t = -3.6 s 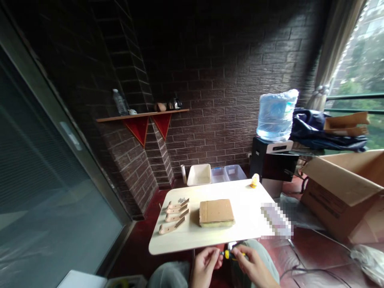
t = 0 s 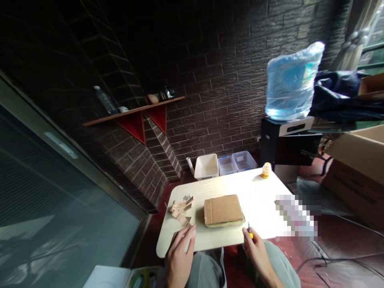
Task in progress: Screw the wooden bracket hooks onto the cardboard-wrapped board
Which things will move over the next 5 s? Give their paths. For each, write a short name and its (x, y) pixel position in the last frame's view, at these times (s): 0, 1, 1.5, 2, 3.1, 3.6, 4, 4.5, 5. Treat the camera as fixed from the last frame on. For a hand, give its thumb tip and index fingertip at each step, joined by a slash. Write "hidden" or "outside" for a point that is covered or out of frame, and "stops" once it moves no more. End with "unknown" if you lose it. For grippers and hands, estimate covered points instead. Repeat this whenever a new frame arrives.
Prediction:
yellow-handled screwdriver: (251, 234) (259, 243) (252, 235) (244, 232) (258, 227) (245, 190) (241, 190) (237, 189) (241, 180)
cardboard-wrapped board: (223, 210) (223, 210) (223, 210) (223, 210) (223, 210) (222, 209) (221, 203) stops
curved wooden bracket hook: (183, 233) (252, 244) (249, 241) (242, 239) (248, 228) (241, 194) (243, 186) stops
left hand: (194, 238)/(197, 228) (191, 231)/(188, 228) (184, 218)/(183, 217) (191, 217)/(186, 214) (246, 261)/(245, 257) (231, 219)/(230, 202) (228, 201)/(227, 189) (226, 197)/(229, 190) (226, 197)/(229, 190)
right hand: (244, 229)/(245, 238) (250, 239)/(246, 243) (243, 231)/(241, 236) (237, 230)/(234, 234) (249, 224)/(250, 229) (240, 187)/(238, 190) (241, 176)/(241, 182) stops

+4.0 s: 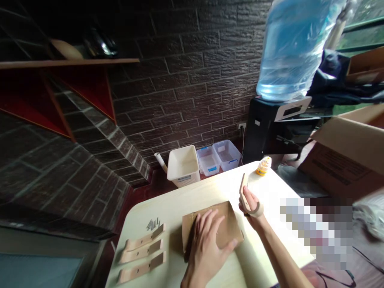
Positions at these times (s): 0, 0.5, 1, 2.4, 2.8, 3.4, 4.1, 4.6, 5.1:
yellow-handled screwdriver: (253, 219) (241, 214) (243, 192) (242, 194) (242, 195) (237, 209) (244, 201) (242, 205) (239, 208)
cardboard-wrapped board: (212, 231) (212, 229) (212, 228) (213, 220) (216, 214) stops
curved wooden bracket hook: (245, 199) (246, 199) (241, 198) (232, 194) (233, 193) (225, 206) (211, 214) (213, 214) (215, 212)
left hand: (228, 239)/(224, 214) (223, 228)/(227, 214) (222, 226)/(227, 212) (207, 223)/(190, 208) (204, 217)/(193, 207) (208, 218)/(205, 211) (196, 217)/(195, 216) (197, 219)/(194, 215) (199, 220)/(195, 215)
right hand: (246, 187)/(244, 197) (241, 187)/(241, 199) (239, 187)/(238, 194) (232, 190)/(234, 196) (232, 191)/(235, 196) (225, 207)/(227, 208) (243, 201)/(239, 203) (238, 205)/(237, 200) (239, 199)/(233, 198)

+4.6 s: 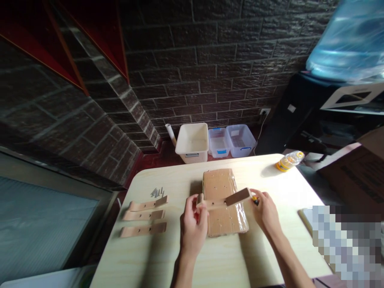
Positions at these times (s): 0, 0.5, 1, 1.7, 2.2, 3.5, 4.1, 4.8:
curved wooden bracket hook: (223, 202) (225, 201) (237, 211) (235, 219) (240, 213) (228, 214) (229, 220) (228, 224)
left hand: (204, 204)/(200, 198) (206, 205)/(202, 198) (216, 217)/(214, 208) (214, 226)/(214, 221) (216, 223)/(217, 212) (206, 218)/(205, 208) (206, 230)/(207, 222) (206, 236)/(208, 224)
right hand: (250, 197)/(249, 191) (258, 194)/(249, 190) (240, 207)/(239, 210) (243, 211)/(242, 218) (249, 205)/(247, 212) (249, 210)/(244, 205) (245, 211)/(244, 216) (241, 215)/(239, 220)

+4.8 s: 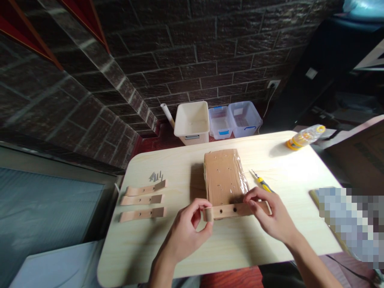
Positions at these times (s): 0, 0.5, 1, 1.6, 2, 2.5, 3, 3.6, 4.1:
right hand: (249, 201)/(246, 205) (246, 204)/(243, 207) (244, 203)/(242, 206) (243, 204)/(243, 208) (243, 206)/(244, 210) stops

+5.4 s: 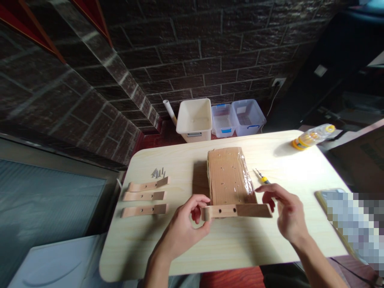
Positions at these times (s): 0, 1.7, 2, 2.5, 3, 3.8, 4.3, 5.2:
curved wooden bracket hook: (235, 210) (231, 210) (231, 210) (231, 210) (231, 210) (231, 210) (224, 212) (220, 212)
small metal screw: hidden hidden hidden (224, 207) hidden (242, 239) hidden hidden
right hand: (294, 209)/(258, 195) (348, 215)/(306, 209) (349, 214)/(309, 209) outside unknown

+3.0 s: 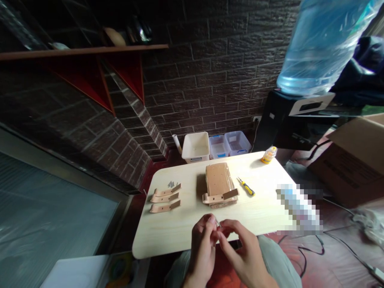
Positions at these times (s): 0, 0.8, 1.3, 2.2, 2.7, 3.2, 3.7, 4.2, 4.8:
small metal screw: (218, 226) (216, 186) hidden hidden hidden hidden (208, 194) (206, 195) hidden
left hand: (214, 217)/(213, 231) (204, 202)/(204, 187) (209, 202)/(208, 191) (205, 200)/(205, 192) (205, 201)/(206, 194) stops
right hand: (222, 237)/(219, 232) (221, 190)/(217, 188) (213, 190)/(208, 192) (204, 195)/(204, 196) (206, 196)/(206, 195) (214, 188)/(211, 187) (211, 195)/(208, 196) (207, 197)/(208, 199) (207, 198)/(207, 200)

